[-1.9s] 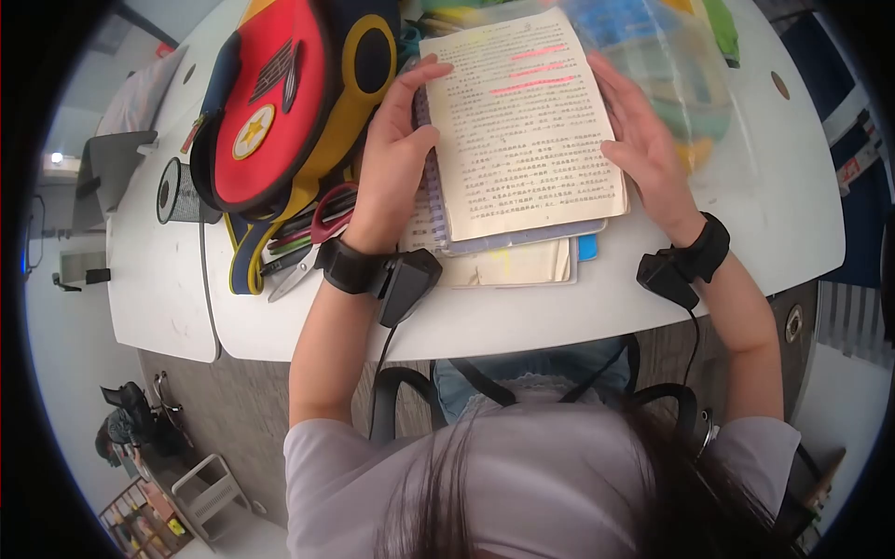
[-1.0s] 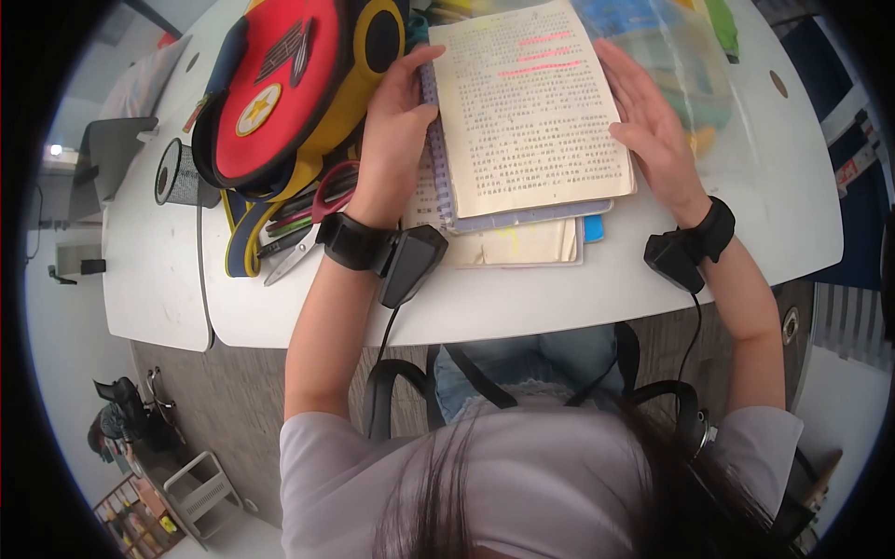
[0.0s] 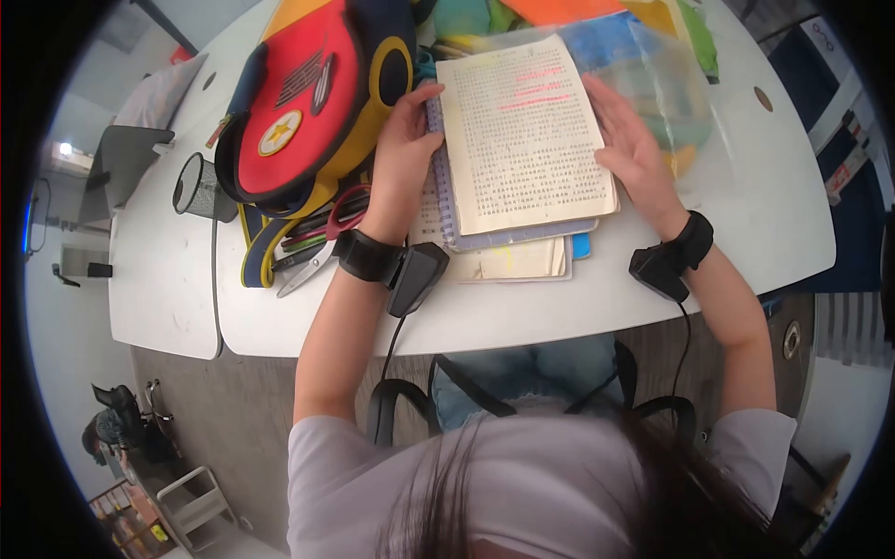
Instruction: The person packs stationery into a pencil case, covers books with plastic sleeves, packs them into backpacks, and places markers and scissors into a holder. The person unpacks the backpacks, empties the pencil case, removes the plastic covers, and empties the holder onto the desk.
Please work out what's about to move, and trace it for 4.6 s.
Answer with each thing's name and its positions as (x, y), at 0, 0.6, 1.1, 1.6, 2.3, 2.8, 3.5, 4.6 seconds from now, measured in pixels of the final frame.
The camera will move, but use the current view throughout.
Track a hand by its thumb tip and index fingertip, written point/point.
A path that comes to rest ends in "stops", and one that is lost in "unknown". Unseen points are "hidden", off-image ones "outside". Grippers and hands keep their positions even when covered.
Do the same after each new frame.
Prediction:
translucent teal pencil case: (461, 17) (461, 17) (461, 17) (461, 17) (461, 17) (461, 17) outside (518, 190)
left hand: (441, 141)/(445, 93) (448, 137)/(445, 93) (451, 137)/(452, 94) (454, 140)/(461, 100) (447, 141)/(461, 102) (448, 139)/(463, 99) (453, 139)/(461, 106) (449, 140)/(461, 113)
right hand: (600, 155)/(586, 78) (595, 161)/(567, 90) stops

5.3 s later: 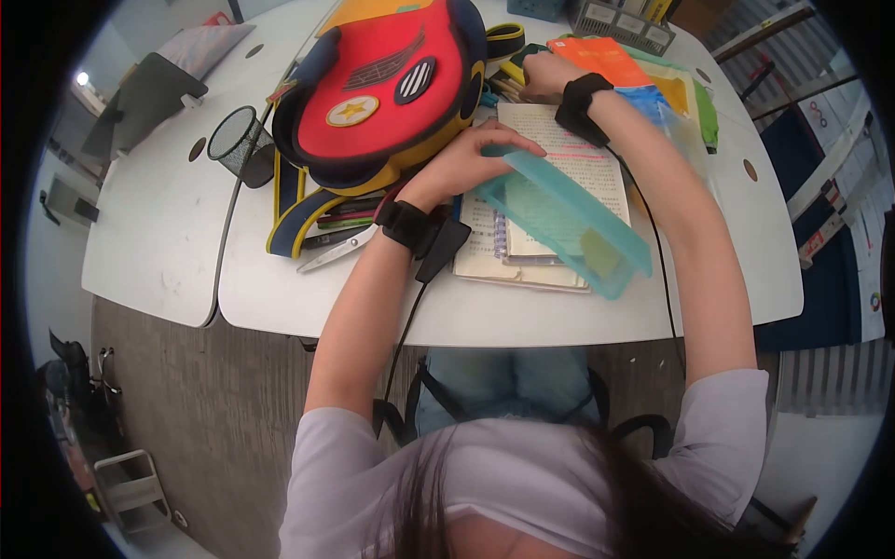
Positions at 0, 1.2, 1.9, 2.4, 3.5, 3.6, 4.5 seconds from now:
translucent teal pencil case: (565, 221) (567, 213) (576, 191) (571, 199) (556, 205) (556, 205) (562, 191)
bunch of wooden pencils: hidden (532, 53) (588, 203) (575, 220) (588, 231) stops
left hand: (516, 169)/(538, 155) (528, 160)/(524, 151) (529, 155)/(518, 145) (526, 164)/(520, 151) (515, 175)/(541, 163) (515, 174)/(541, 162) (530, 158)/(517, 165)
right hand: (526, 97)/(531, 82) (529, 41)/(527, 45) (608, 220)/(606, 204) (610, 237)/(607, 218) (508, 92)/(524, 81) (512, 102)/(527, 87) (670, 175)/(646, 154)

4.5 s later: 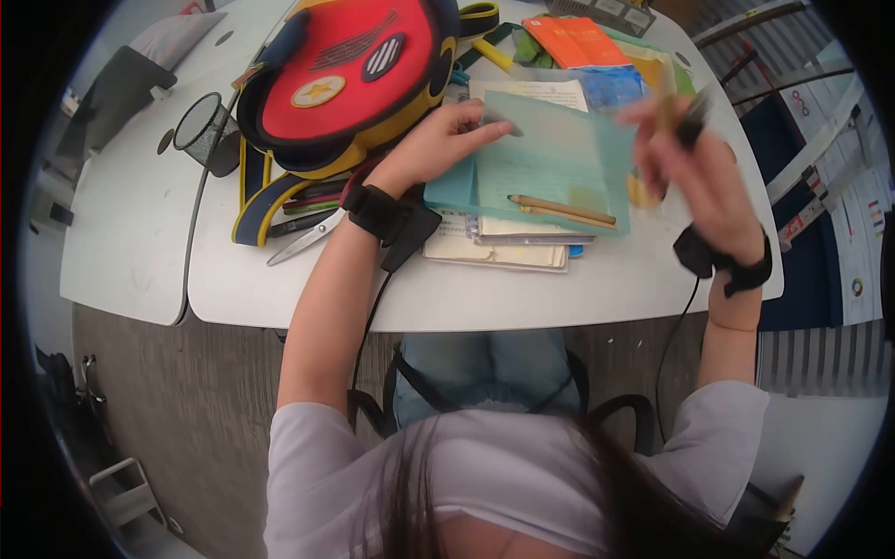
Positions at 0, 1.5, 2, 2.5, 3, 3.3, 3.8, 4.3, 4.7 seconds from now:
bunch of pens: (681, 119) (551, 192) (559, 192) stops
yellow highlighter: (494, 55) (494, 55) (494, 55) (489, 61) (641, 39) (576, 170) (585, 165) (593, 178) (607, 176)
left hand: (502, 135)/(489, 142) (504, 133)/(505, 134) (505, 142)/(490, 149) (512, 143)/(487, 149) (505, 128)/(506, 138) (508, 127)/(510, 139) (503, 125)/(506, 137) (506, 134)/(510, 141) (502, 135)/(502, 138)
right hand: (654, 148)/(628, 127) (603, 211)/(595, 194) (531, 48)/(533, 45) (511, 78)/(521, 63) (676, 81)/(652, 48) (607, 181)/(597, 160) (612, 181)/(609, 162) (612, 197)/(603, 178) (620, 187)/(613, 171)

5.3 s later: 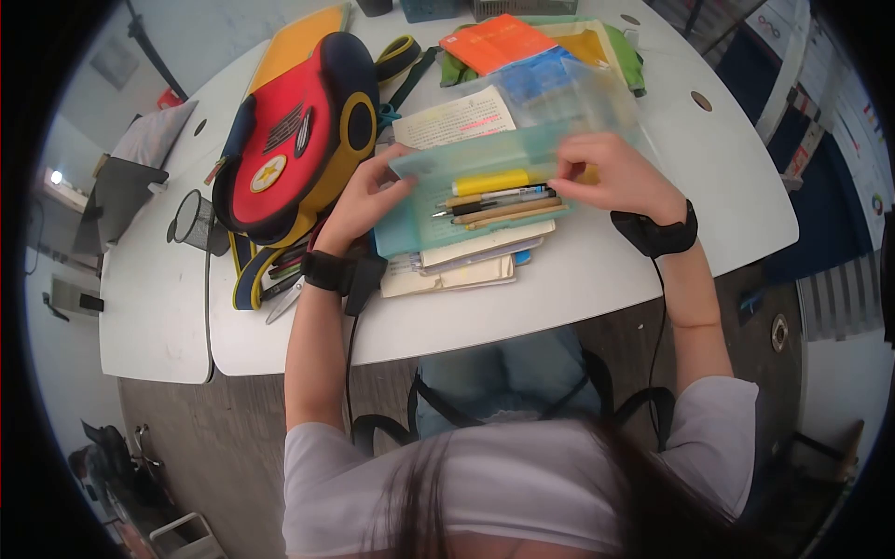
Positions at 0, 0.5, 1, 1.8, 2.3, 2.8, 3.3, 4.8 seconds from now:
translucent teal pencil case: (473, 187) (480, 208) (493, 222) (501, 227) (502, 228) (502, 241) (497, 221) (478, 186)
small blue-handled scissors: hidden (387, 117) (387, 117) (387, 117) (387, 117) (387, 117) (387, 117) (465, 205)
left hand: (414, 180)/(427, 162) (419, 204)/(455, 175) (441, 215)/(476, 185) (444, 223)/(482, 197) (446, 227)/(482, 200) (442, 237)/(485, 209) (456, 196)/(465, 191) (427, 165)/(437, 164)
right hand: (563, 183)/(577, 177) (539, 100)/(537, 91) (470, 126)/(480, 110) (519, 79)/(511, 66) (476, 107)/(482, 105) (485, 114)/(486, 113) (484, 110)/(478, 106) (565, 182)/(568, 182)

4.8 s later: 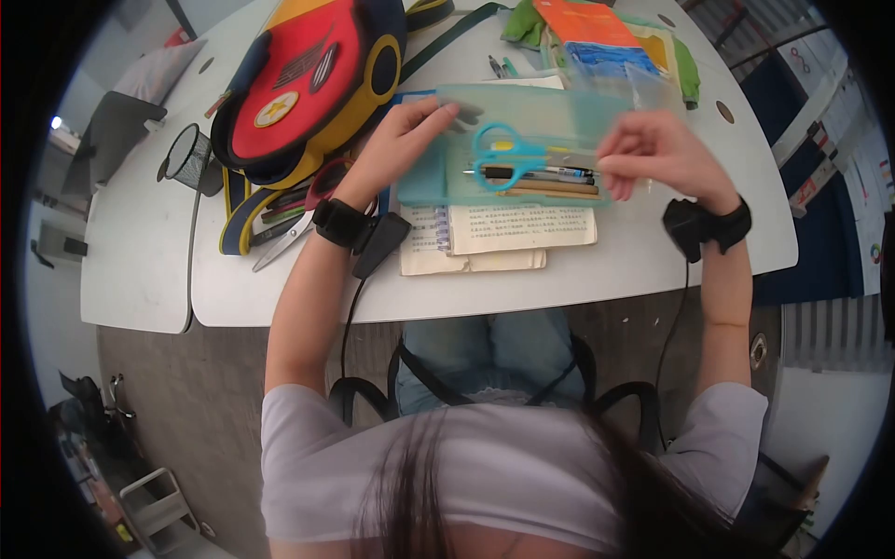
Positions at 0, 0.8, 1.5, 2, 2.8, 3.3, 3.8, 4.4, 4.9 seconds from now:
translucent teal pencil case: (509, 148) (523, 156) (523, 156) (511, 170) (515, 151) (458, 21) (465, 28) (482, 32) (482, 32)
small blue-handled scissors: (531, 155) (512, 169) (512, 174) hidden hidden hidden hidden hidden hidden
left hand: (459, 117)/(467, 119) (476, 175)/(486, 160) (462, 172)/(478, 160) (453, 144)/(454, 123) (456, 176)/(496, 127) (469, 196)/(491, 154) (471, 196)/(487, 154) (467, 190)/(484, 153) (472, 198)/(483, 133)
right hand: (606, 159)/(607, 160) (566, 181)/(561, 171) (594, 188)/(589, 179) (577, 190)/(565, 182) (572, 192)/(543, 124) (467, 44)/(490, 25) (463, 48)/(491, 27) (605, 74)/(603, 74) (556, 153)/(550, 146)

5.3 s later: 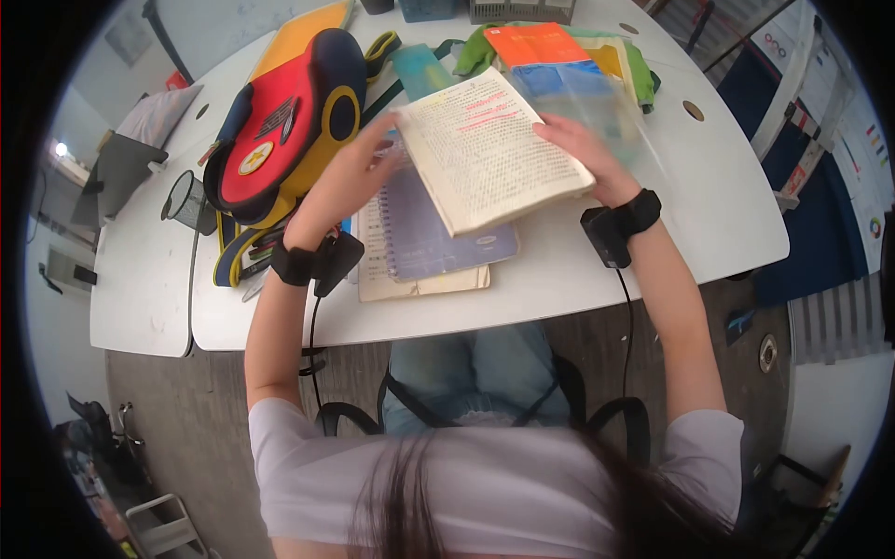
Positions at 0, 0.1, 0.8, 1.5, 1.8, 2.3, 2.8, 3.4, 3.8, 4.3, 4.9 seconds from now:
paperback book with pink highlighted text: (492, 151) (494, 137) (492, 141) (537, 126) (524, 151) (520, 158) (511, 165) (501, 166) (494, 169) (504, 167) (506, 169)
clear plastic book sleeve: (587, 115) (587, 115) (593, 120) (404, 187) (408, 187) (414, 186) stops
left hand: (406, 162)/(407, 119) (396, 111)/(384, 89) (424, 84)/(460, 104) (336, 221)/(341, 193) (358, 223)/(355, 186) (415, 211)/(394, 159) (391, 187)/(386, 157) (430, 122)/(450, 127) (406, 121)/(430, 130) (427, 135)/(454, 146) (448, 141)/(469, 152)
right hand: (535, 124)/(518, 121) (542, 124)/(524, 122) (544, 112)/(528, 111) (584, 95)/(565, 89) (561, 118)/(543, 106) (559, 129)/(546, 112) (553, 148)/(553, 116) (508, 217)/(467, 164) (507, 220)/(466, 163) (524, 165)/(506, 97) (491, 236)/(470, 135)

